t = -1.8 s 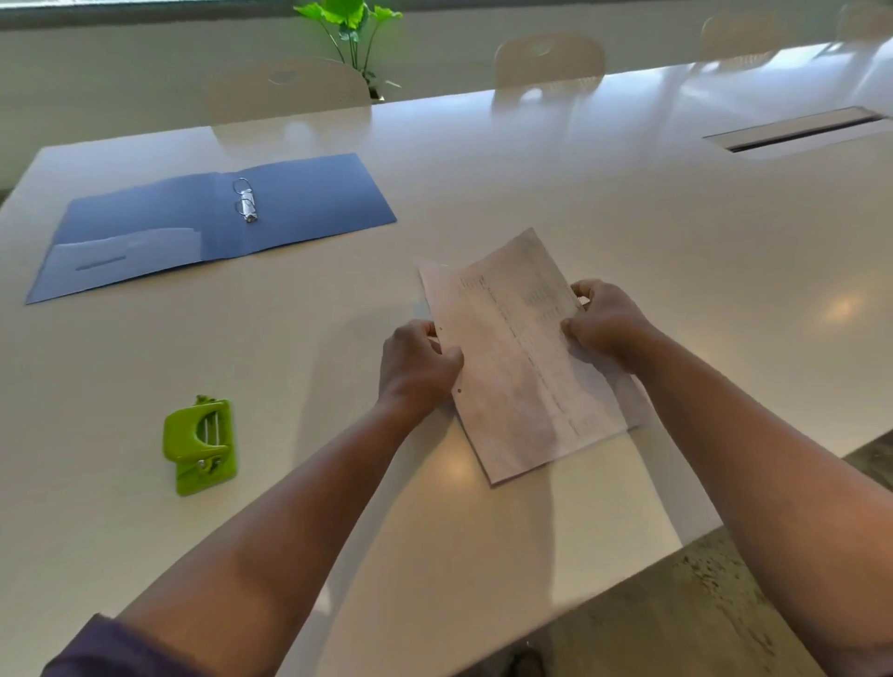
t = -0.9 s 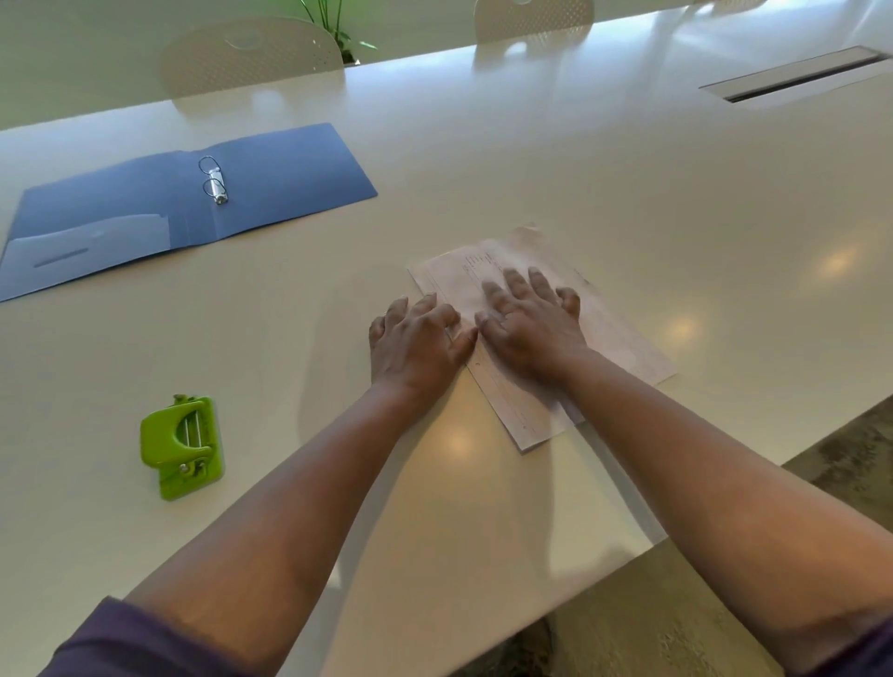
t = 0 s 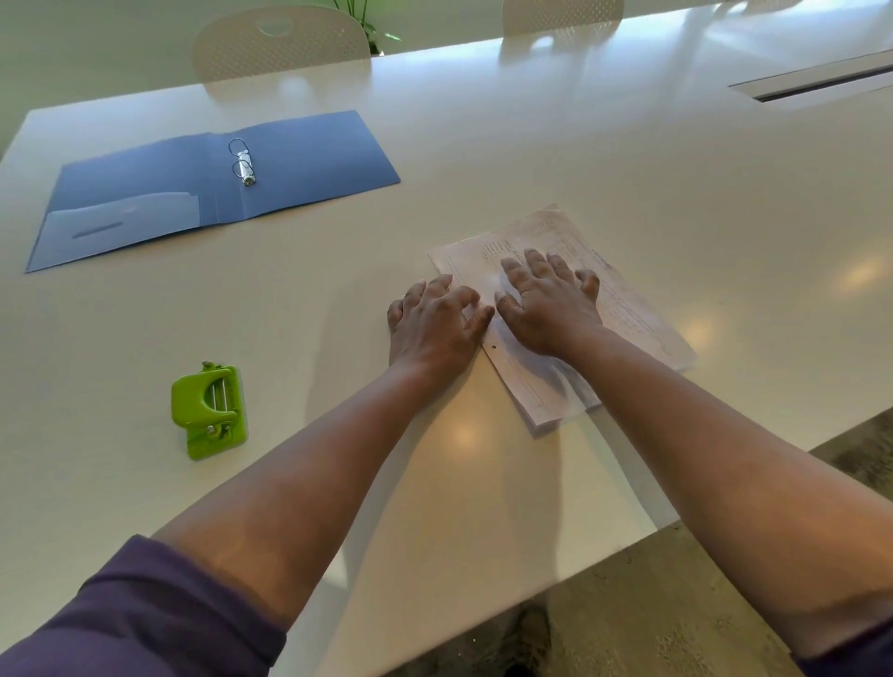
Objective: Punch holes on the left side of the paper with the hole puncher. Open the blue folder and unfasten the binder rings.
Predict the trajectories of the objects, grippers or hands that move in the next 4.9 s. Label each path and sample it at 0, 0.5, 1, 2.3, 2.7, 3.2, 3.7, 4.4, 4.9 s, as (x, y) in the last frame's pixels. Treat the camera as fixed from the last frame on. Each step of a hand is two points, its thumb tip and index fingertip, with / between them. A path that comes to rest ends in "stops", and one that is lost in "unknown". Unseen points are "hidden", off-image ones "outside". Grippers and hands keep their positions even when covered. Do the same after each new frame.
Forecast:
green hole puncher: (209, 409) (209, 409) (210, 410) outside outside outside outside stops
left hand: (486, 306)/(472, 298) (349, 334)/(353, 326) (199, 387)/(183, 402) outside outside outside outside (224, 292)/(199, 250) (244, 252)/(212, 217)
right hand: (502, 290)/(509, 255) (369, 331)/(371, 294) (221, 449)/(230, 345) outside outside outside outside/(9, 373) (288, 247)/(296, 223) (271, 236)/(296, 195)

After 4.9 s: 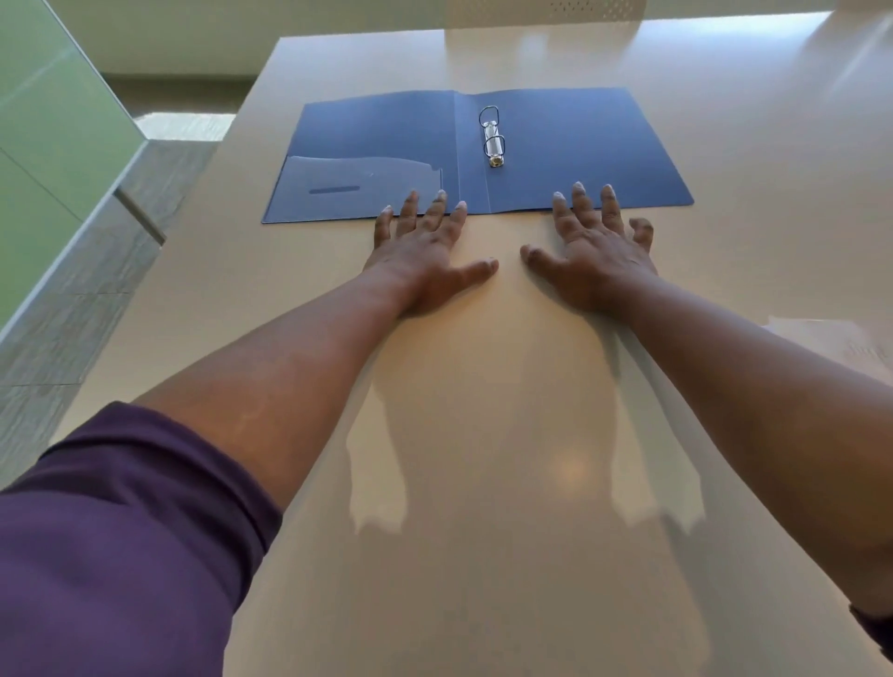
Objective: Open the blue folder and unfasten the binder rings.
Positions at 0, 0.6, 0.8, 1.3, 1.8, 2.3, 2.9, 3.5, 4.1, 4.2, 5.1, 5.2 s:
blue ring binder folder: (477, 154) (477, 154) (477, 154) (458, 233) (461, 235) (490, 290) (499, 397) (512, 422) (508, 420) (506, 427) (463, 523) (463, 523)
left hand: (493, 261)/(458, 203) (490, 299)/(452, 240) (484, 332)/(446, 269) (477, 372)/(440, 305) (476, 372)/(442, 310) (477, 424)/(459, 374) (525, 409)/(482, 342) (509, 404)/(507, 407) (509, 416)/(505, 415) (509, 423)/(507, 419) (479, 531)/(484, 513) (477, 538)/(483, 517)
right hand: (528, 247)/(562, 197) (528, 283)/(558, 236) (530, 315)/(559, 263) (571, 329)/(610, 302) (589, 252)/(593, 260) (606, 349)/(602, 362) (641, 489)/(621, 511) (822, 479)/outside (836, 464)/(876, 422) (826, 475)/(857, 426) (504, 534)/(504, 496) (501, 541)/(502, 509)

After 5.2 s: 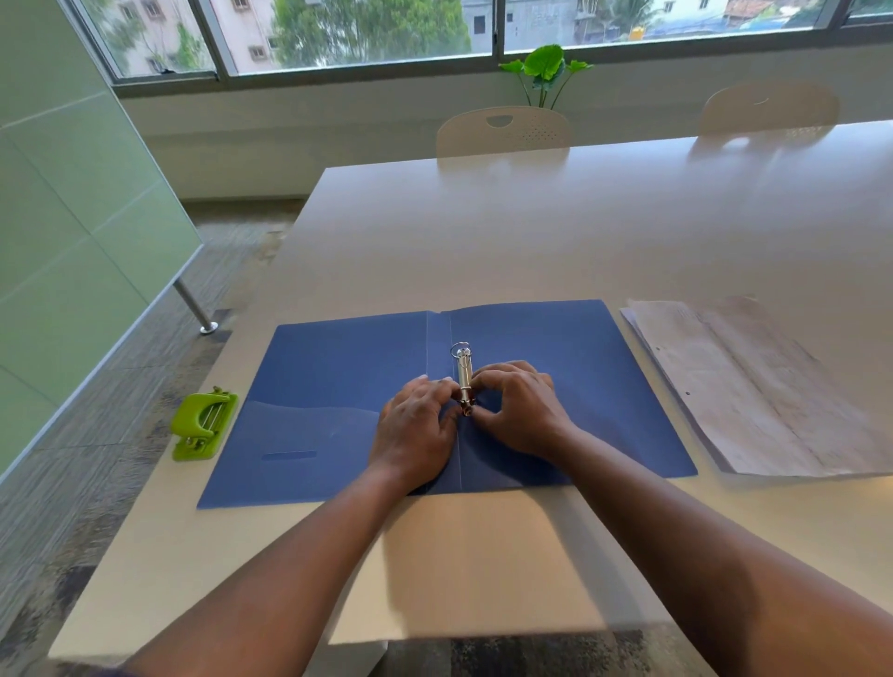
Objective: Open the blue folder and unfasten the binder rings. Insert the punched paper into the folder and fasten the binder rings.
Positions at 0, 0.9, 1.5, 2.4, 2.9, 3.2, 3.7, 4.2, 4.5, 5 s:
stack of punched paper sheets: (754, 384) (754, 384) (754, 384) (754, 384) (754, 384) (754, 384) (733, 389) (736, 390) (734, 391) (710, 363)
left hand: (454, 403)/(458, 398) (463, 409)/(453, 404) (463, 409)/(450, 367) (469, 389)/(480, 385) (621, 384)/(611, 361) (683, 360)/(658, 350) (680, 368)/(674, 363) (691, 336)/(690, 352) (708, 367)/(699, 362) (674, 353)/(682, 345)
right hand: (468, 403)/(470, 394) (470, 404)/(481, 395) (473, 401)/(495, 359) (488, 415)/(480, 388) (642, 368)/(627, 357) (734, 371)/(728, 358) (732, 381)/(724, 371) (732, 380)/(728, 371) (737, 379)/(727, 370) (790, 353)/(813, 334)

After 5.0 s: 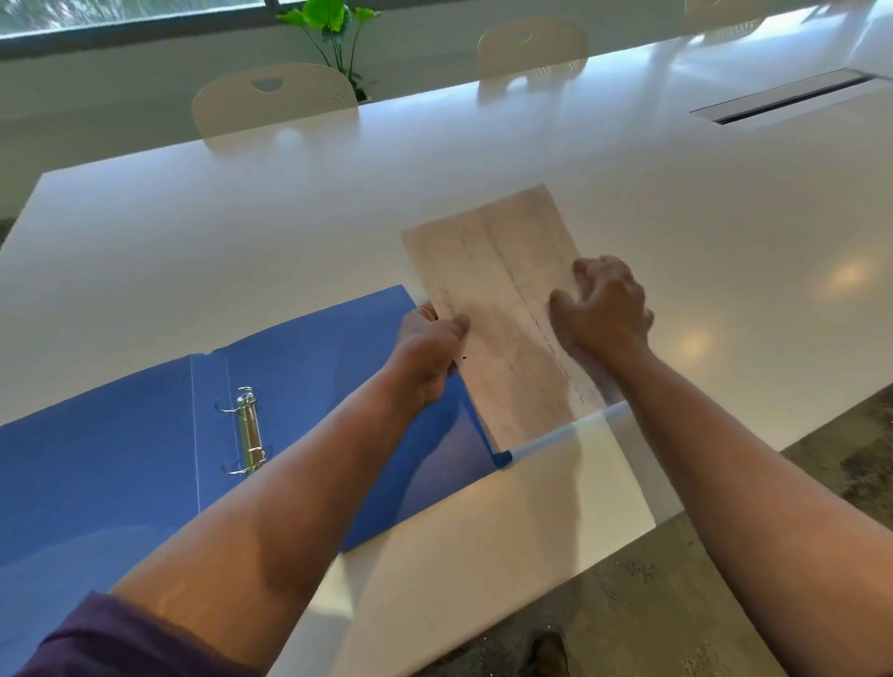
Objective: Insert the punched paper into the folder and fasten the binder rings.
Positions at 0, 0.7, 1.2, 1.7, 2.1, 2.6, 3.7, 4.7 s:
stack of punched paper sheets: (512, 314) (365, 348) (316, 365) (314, 374) (315, 372) (314, 380) (329, 386) (316, 378)
left hand: (462, 322)/(467, 312) (285, 362)/(295, 349) (243, 392)/(241, 388) (242, 432)/(238, 410) (249, 431)/(244, 411) (246, 439)/(238, 414) (229, 398)/(232, 397) (231, 396)/(230, 382)
right hand: (558, 295)/(575, 270) (412, 350)/(402, 329) (370, 351)/(360, 336) (356, 353)/(347, 339) (361, 350)/(351, 341) (360, 352)/(349, 348) (375, 362)/(360, 344) (353, 349)/(329, 339)

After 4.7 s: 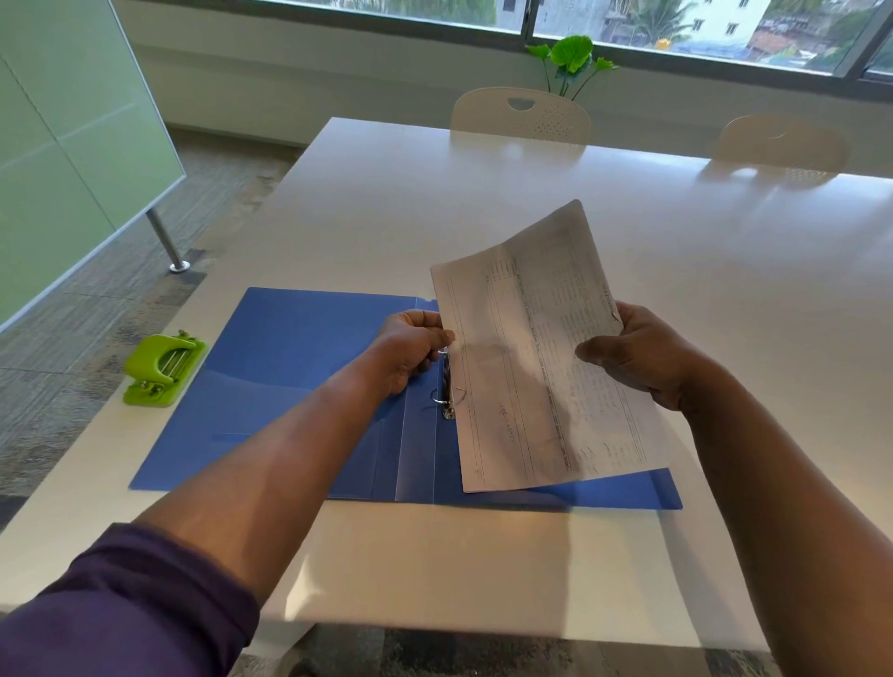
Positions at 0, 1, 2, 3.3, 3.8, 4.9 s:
stack of punched paper sheets: (541, 357) (549, 388) (543, 396) (543, 396) (546, 367) (559, 324)
blue ring binder folder: (421, 394) (421, 394) (421, 394) (426, 394) (438, 387) (468, 350)
left hand: (449, 340)/(451, 329) (459, 348)/(460, 340) (441, 406)/(434, 407) (457, 417)/(444, 403) (485, 396)/(473, 354) (508, 354)/(495, 323)
right hand: (580, 348)/(566, 332) (587, 383)/(589, 331) (459, 393)/(465, 389) (464, 401)/(470, 412) (496, 389)/(495, 374) (636, 331)/(642, 334)

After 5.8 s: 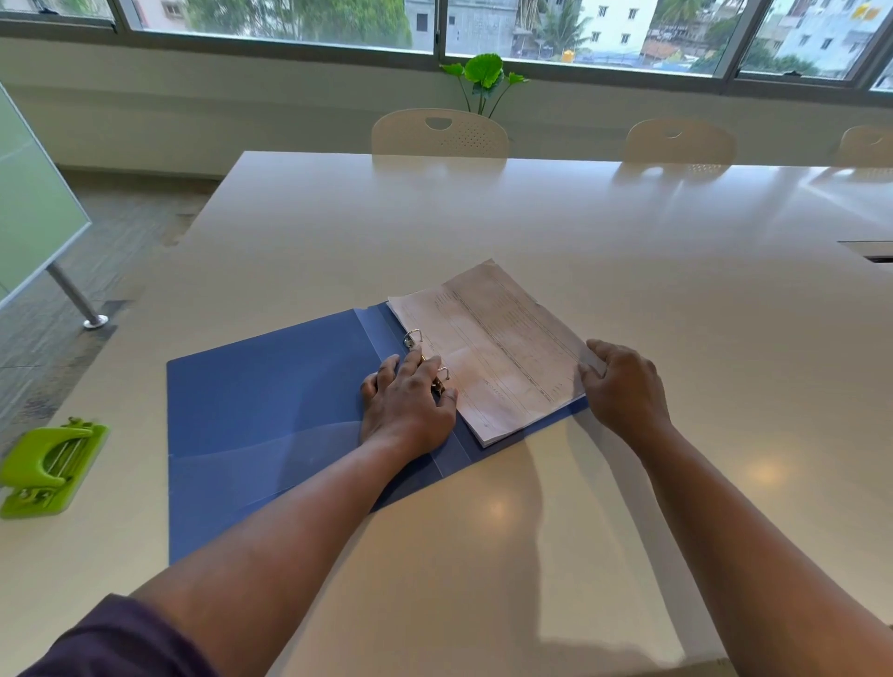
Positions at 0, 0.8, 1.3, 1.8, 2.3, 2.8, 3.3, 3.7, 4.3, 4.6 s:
stack of punched paper sheets: (495, 349) (491, 349) (493, 349) (480, 346) (436, 356) (429, 375) (435, 379) (432, 377) (434, 379) (437, 367)
left hand: (450, 386)/(434, 354) (450, 386)/(434, 354) (451, 387)/(435, 354) (433, 361)/(423, 344) (264, 336)/(292, 341) (277, 381)/(282, 379) (275, 377)/(253, 365) (286, 384)/(289, 375) (289, 386)/(294, 377) (289, 387)/(298, 377)
right hand: (586, 365)/(581, 348) (581, 380)/(590, 355) (572, 365)/(576, 371) (468, 320)/(466, 339) (358, 416)/(368, 442) (474, 368)/(492, 347) (547, 373)/(587, 360) (546, 375)/(580, 354) (567, 363)/(574, 364) (566, 293)/(556, 299)

